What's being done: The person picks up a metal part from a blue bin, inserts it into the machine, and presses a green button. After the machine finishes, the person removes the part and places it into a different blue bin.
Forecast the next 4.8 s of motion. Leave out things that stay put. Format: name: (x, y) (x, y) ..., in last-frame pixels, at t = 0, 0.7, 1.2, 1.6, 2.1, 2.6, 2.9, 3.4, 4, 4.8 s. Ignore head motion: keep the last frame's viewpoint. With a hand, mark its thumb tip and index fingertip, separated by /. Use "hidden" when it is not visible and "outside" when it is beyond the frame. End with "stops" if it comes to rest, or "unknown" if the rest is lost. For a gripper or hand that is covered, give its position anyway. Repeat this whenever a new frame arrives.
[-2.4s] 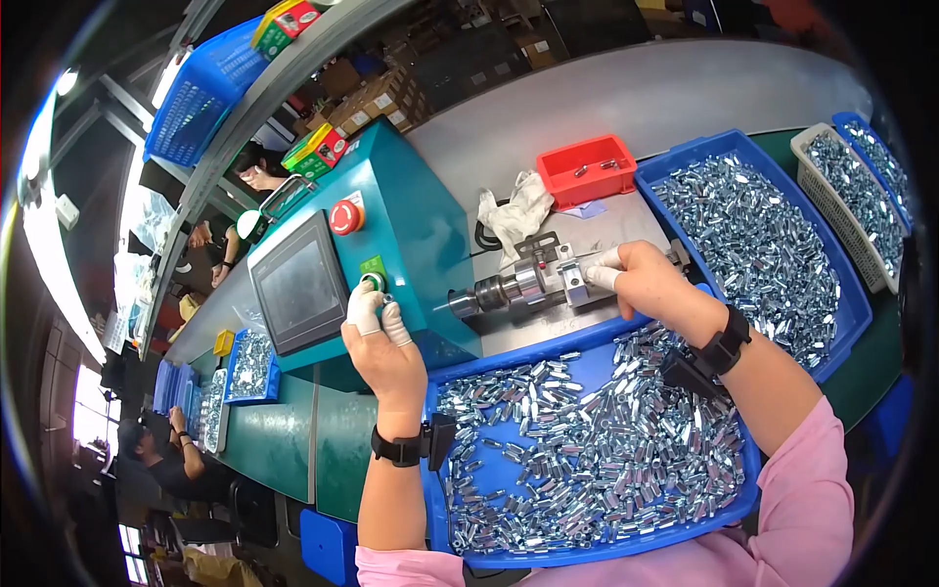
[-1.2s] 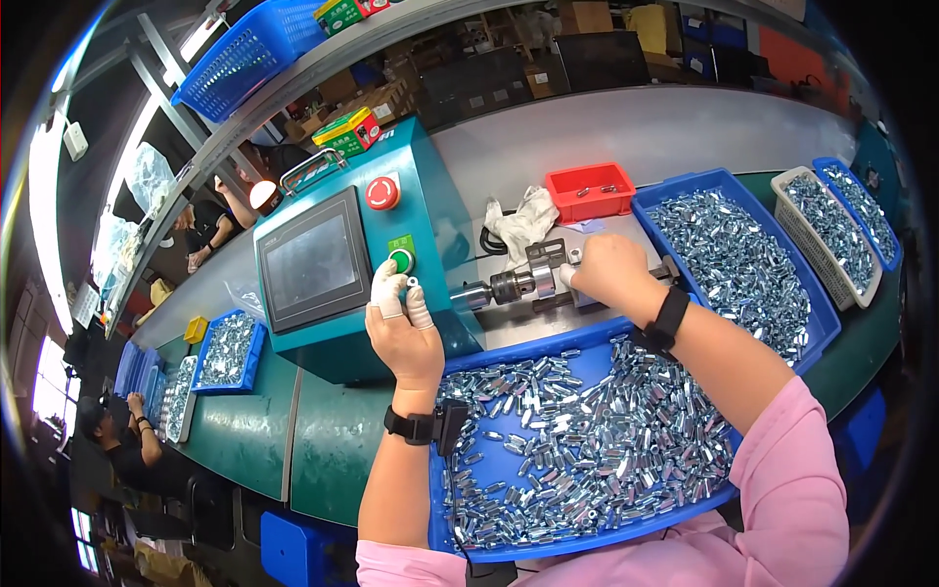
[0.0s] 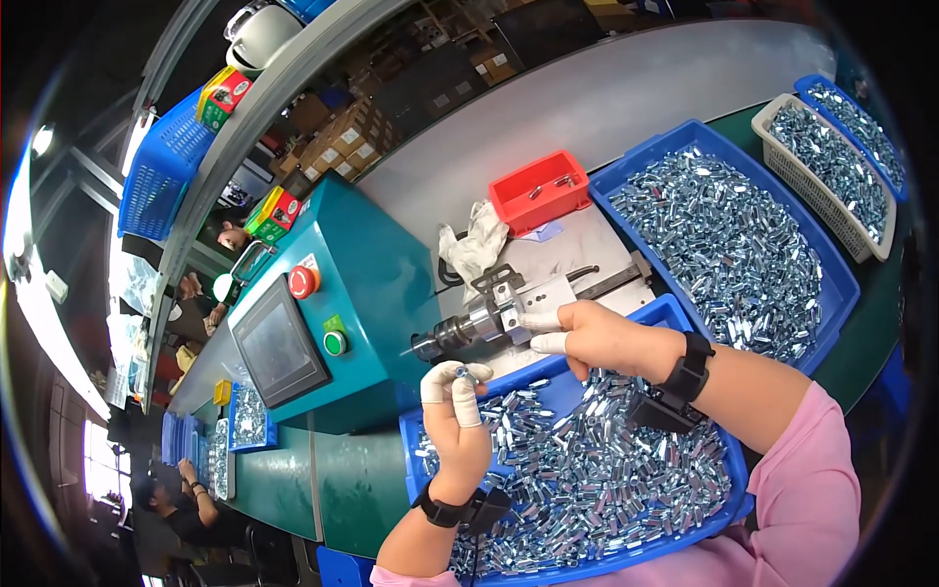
small silver metal part: (464, 373) (478, 365) (479, 363) (494, 359) (508, 364) (522, 286) (517, 286) hidden hidden hidden
left hand: (453, 380)/(453, 364) (478, 372)/(476, 360) (476, 371)/(469, 350) (498, 370)/(491, 349) (506, 371)/(496, 353) (520, 308)/(513, 295) (511, 304)/(508, 293) (544, 397)/(537, 383) (550, 396)/(545, 386) (561, 402)/(555, 387)
right hand: (533, 344)/(523, 334) (540, 362)/(518, 330) (547, 319)/(542, 302) (521, 295)/(554, 287) (618, 212)/(656, 221) (553, 237)/(567, 266) (557, 243)/(572, 267) (539, 311)/(546, 316) (537, 338)/(529, 336) (527, 300)/(555, 305)

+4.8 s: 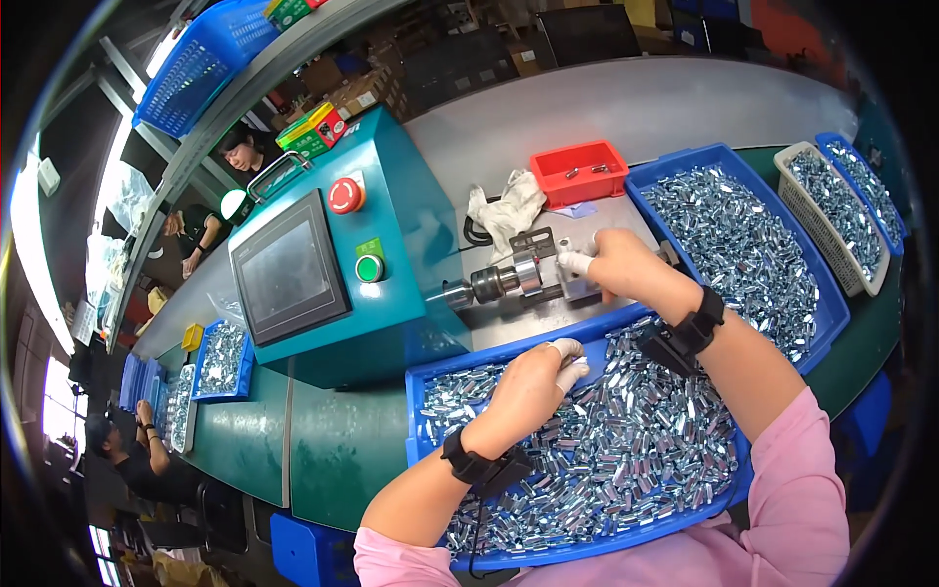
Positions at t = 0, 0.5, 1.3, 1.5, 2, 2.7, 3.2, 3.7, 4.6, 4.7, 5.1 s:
small silver metal part: (578, 360) (589, 361) (564, 272) (556, 247) hidden hidden hidden (568, 243) hidden hidden hidden
small silver metal part: hidden hidden hidden hidden hidden (590, 376) (582, 367) (587, 370) (560, 253) stops
left hand: (585, 370)/(578, 356) (587, 374)/(588, 355) (545, 269)/(542, 256) (547, 267)/(543, 253) (560, 388)/(559, 377) (591, 387)/(586, 371) (583, 379)/(584, 350) (581, 381)/(585, 356) (551, 271)/(551, 259) stops
right hand: (564, 264)/(586, 276) (658, 202)/(686, 212) (606, 223)/(614, 238) (596, 239)/(605, 250) (575, 307)/(568, 297) (577, 330)/(560, 302) (585, 288)/(581, 282) (574, 246)/(600, 242) (598, 241)/(609, 264) (594, 242)/(606, 261) (588, 258)/(597, 265)

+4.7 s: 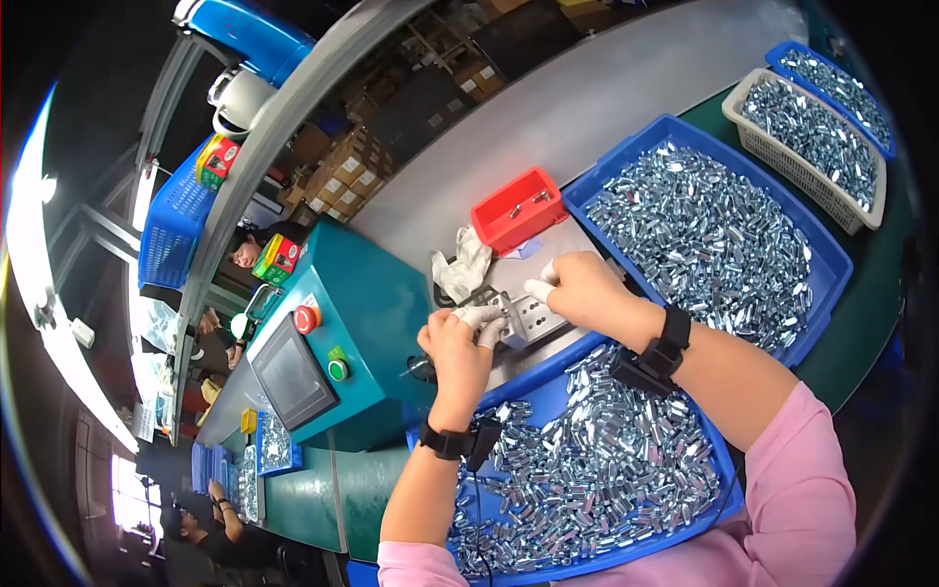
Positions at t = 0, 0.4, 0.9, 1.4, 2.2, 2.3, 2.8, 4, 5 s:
small silver metal part: hidden hidden hidden (532, 394) (357, 369) (358, 374) stops
left hand: (499, 325)/(495, 315) (496, 324)/(491, 311) (535, 419)/(528, 402) (534, 405)/(530, 389) (356, 379)/(345, 366) (361, 380)/(349, 370) stops
right hand: (530, 288)/(552, 298) (526, 306)/(543, 306) (524, 354)/(513, 342) (527, 360)/(506, 342) (526, 323)/(526, 323) (522, 305)/(541, 303) (495, 284)/(523, 271) (505, 301)/(530, 281) (502, 316)/(534, 300)

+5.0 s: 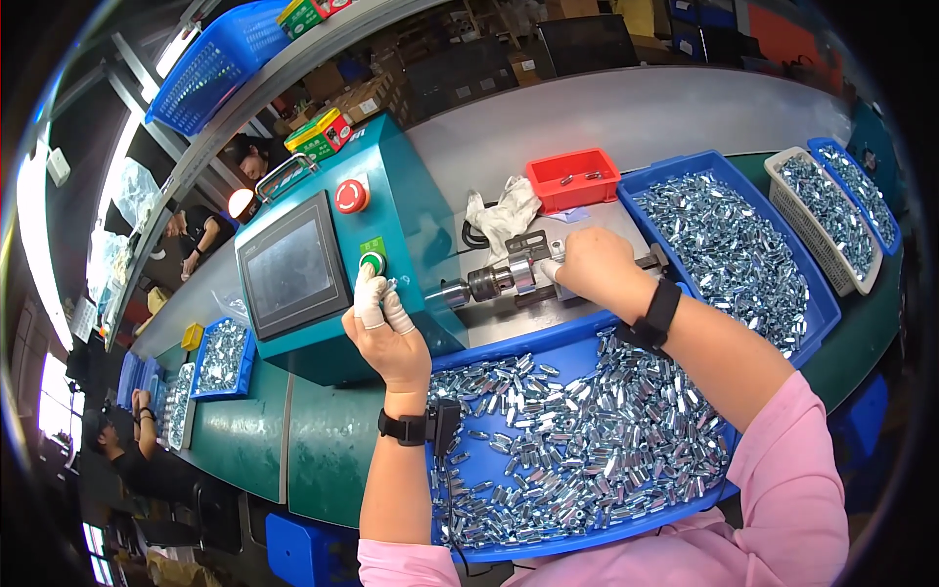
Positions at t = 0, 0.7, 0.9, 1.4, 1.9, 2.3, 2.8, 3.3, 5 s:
small silver metal part: hidden hidden hidden hidden hidden (551, 251) (554, 227) hidden hidden
small silver metal part: (392, 286) (455, 296) (525, 327) (542, 337) (379, 285) (389, 285) (396, 285) (397, 287) hidden
left hand: (391, 292)/(382, 276) (454, 310)/(446, 290) (517, 334)/(512, 316) (542, 347)/(536, 324) (387, 292)/(376, 276) (387, 293)/(377, 277) (397, 291)/(387, 277) (399, 293)/(388, 278) unknown
right hand: (546, 267)/(576, 261) (570, 296)/(565, 300) (568, 314)/(549, 300) (571, 321)/(547, 298) (570, 316)/(551, 295) (567, 259)/(580, 265) (545, 240)/(575, 241) (550, 263)/(580, 261) (563, 256)/(572, 247)

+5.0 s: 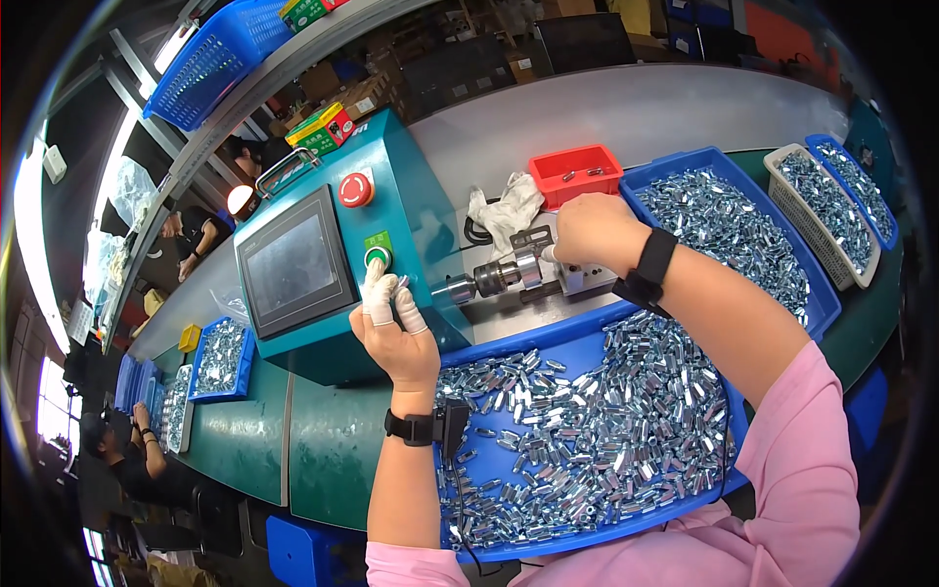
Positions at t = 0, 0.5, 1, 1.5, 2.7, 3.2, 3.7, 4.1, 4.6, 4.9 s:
small silver metal part: hidden (403, 283) (403, 283) (402, 283) (505, 311) (461, 297) (390, 278) (406, 281) stops
right hand: (567, 251)/(575, 242) (558, 246)/(589, 253) (563, 233)/(592, 237) (564, 254)/(571, 248) (578, 318)/(553, 293) (579, 323)/(553, 294) (586, 285)/(578, 280) (558, 252)/(583, 256) (563, 251)/(596, 250) (562, 244)/(588, 242)

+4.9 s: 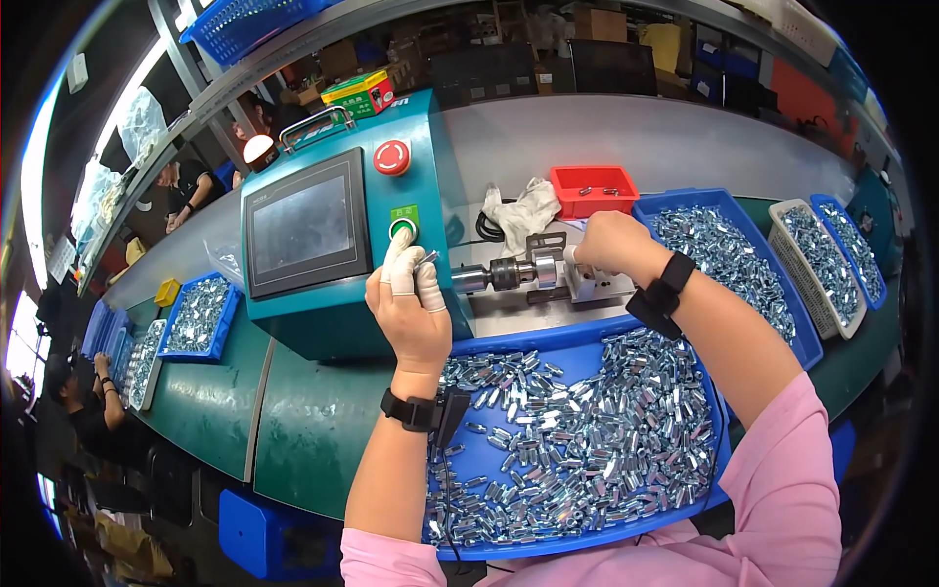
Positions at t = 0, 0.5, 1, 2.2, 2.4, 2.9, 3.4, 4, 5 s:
small silver metal part: (581, 253) (581, 253) hidden hidden hidden hidden (561, 267) hidden hidden
small silver metal part: (427, 258) (425, 262) hidden (503, 299) (499, 300) (509, 301) (498, 301) (504, 294) (565, 257)
right hand: (575, 253)/(599, 255) (566, 259)/(597, 267) (563, 265)/(592, 268) (584, 314)/(563, 298) (582, 328)/(558, 296) (577, 332)/(555, 291) (590, 285)/(582, 281) (645, 225)/(667, 236) (603, 254)/(596, 261)

